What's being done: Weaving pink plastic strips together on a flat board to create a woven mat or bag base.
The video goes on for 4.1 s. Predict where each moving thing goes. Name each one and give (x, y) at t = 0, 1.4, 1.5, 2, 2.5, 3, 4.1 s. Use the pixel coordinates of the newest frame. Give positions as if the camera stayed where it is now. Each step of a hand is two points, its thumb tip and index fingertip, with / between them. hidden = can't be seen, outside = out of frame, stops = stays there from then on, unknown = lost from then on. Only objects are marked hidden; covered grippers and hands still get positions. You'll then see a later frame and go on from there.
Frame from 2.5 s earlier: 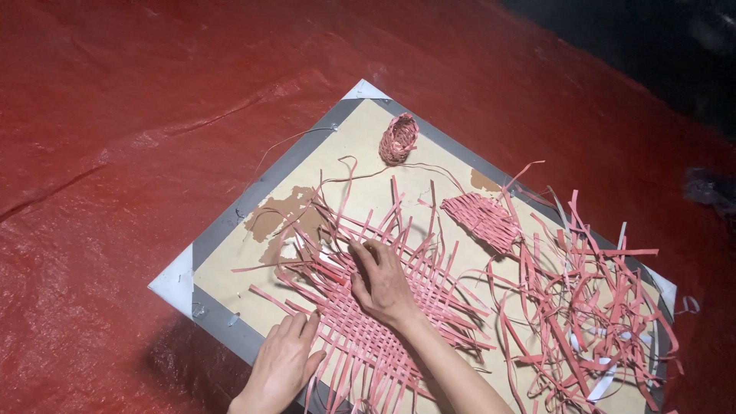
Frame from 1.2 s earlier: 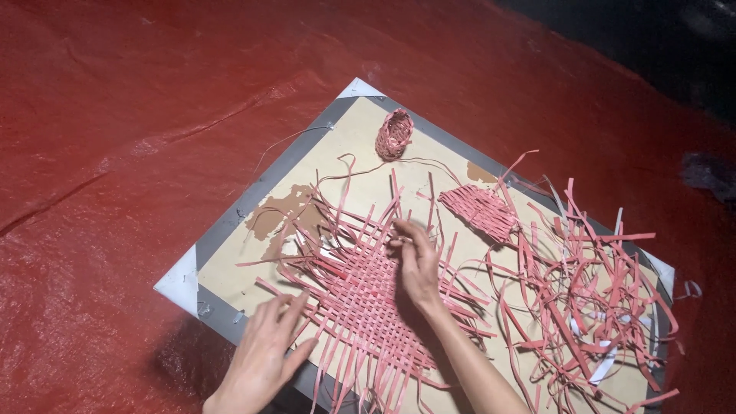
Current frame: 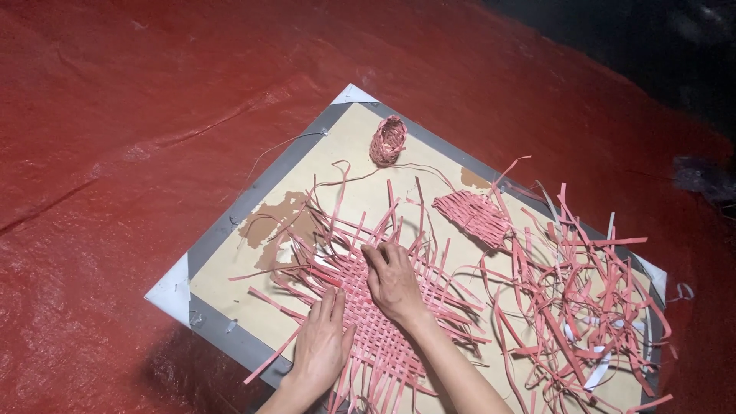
left hand: (354, 324)/(341, 289) (353, 323)/(349, 285) (352, 322)/(348, 285) (355, 322)/(349, 285) (354, 321)/(350, 286) (354, 321)/(347, 281) (283, 374)/(294, 358)
right hand: (372, 268)/(366, 251) (368, 271)/(361, 241) (370, 273)/(355, 246) (369, 270)/(360, 242) (367, 270)/(359, 243) (369, 269)/(356, 245) (361, 277)/(353, 260)

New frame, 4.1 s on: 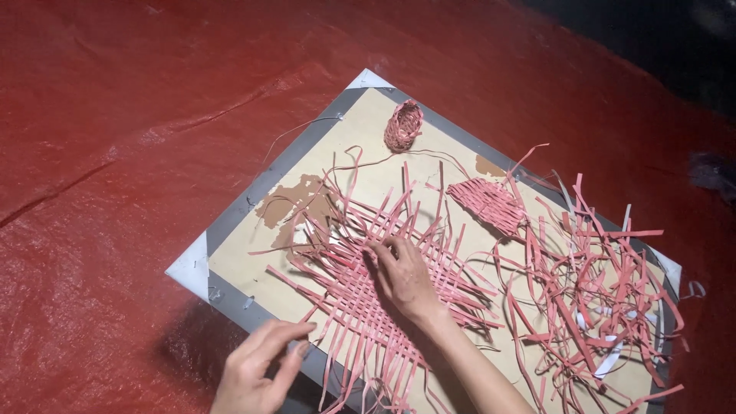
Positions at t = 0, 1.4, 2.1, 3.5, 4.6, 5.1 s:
large pink woven mat with loose strip ends: (382, 290) (383, 288) (384, 289) (390, 279) (403, 291) (402, 294)
left hand: (303, 347)/(313, 332) (318, 319)/(319, 318) (315, 327)/(323, 314) (330, 308)/(335, 307) (338, 302)/(364, 298) (334, 295)/(365, 298)
right hand: (376, 259)/(369, 242) (363, 274)/(362, 241) (363, 274)/(362, 242) (371, 331)/(366, 282) (416, 356)/(414, 327) (425, 359)/(419, 330)

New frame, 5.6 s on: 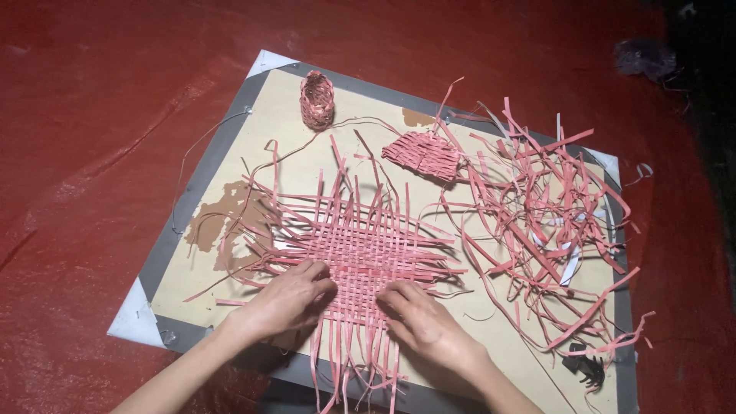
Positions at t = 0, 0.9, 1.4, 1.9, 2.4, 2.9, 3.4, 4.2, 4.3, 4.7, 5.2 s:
large pink woven mat with loose strip ends: (361, 274) (356, 266) (347, 268) (347, 269) (347, 270) (348, 269) (349, 268) (350, 269) (350, 269) (346, 271) (351, 275)
left hand: (319, 313)/(326, 294) (315, 304)/(321, 297) (273, 317)/(270, 310) (280, 323)/(283, 316) (288, 327)/(294, 318) (288, 329)/(295, 319) (289, 329)/(295, 318) (293, 336)/(299, 321) (291, 334)/(299, 319) (286, 327)/(289, 319) (309, 275)/(319, 256)
right hand: (387, 321)/(379, 297) (351, 320)/(358, 306) (343, 315)/(336, 298) (317, 269)/(304, 244) (319, 267)/(307, 243) (317, 265)/(311, 248) (309, 251)/(309, 215) (316, 242)/(318, 219) (316, 241)/(319, 220) (334, 224)/(323, 212) (387, 257)/(383, 240)

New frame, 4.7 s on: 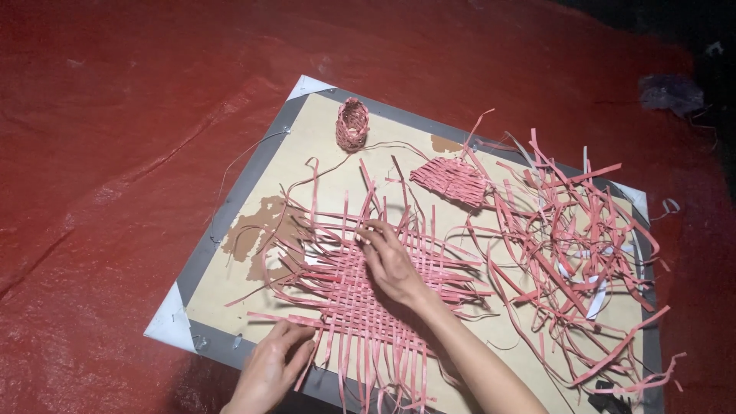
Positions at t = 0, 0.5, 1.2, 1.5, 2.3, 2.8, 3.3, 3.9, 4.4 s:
large pink woven mat with loose strip ends: (375, 292) (381, 296) (379, 291) (378, 291) (380, 294) (378, 292) (395, 296) (382, 294) (382, 293)
left hand: (312, 344)/(315, 336) (341, 294)/(351, 276) (351, 267)/(367, 239) (349, 267)/(366, 245) (357, 278)/(366, 251) (357, 278)/(363, 251) (368, 281)/(380, 252) (368, 289)/(379, 254) (368, 289)/(380, 255)
right hand: (365, 245)/(356, 233) (416, 281)/(411, 263) (397, 280)/(405, 252) (397, 279)/(405, 251) (399, 282)/(408, 255) (400, 281)/(407, 255) (419, 280)/(420, 263) (403, 269)/(411, 259) (403, 270)/(411, 258)

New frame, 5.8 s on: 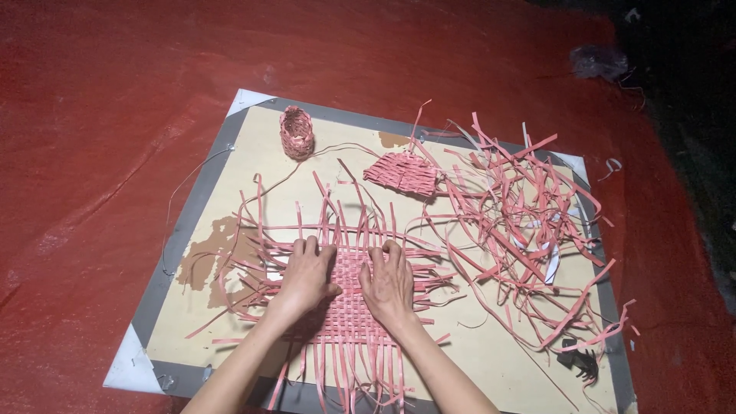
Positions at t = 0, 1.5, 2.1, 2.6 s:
right hand: (367, 267)/(372, 257) (367, 267)/(357, 248) stops

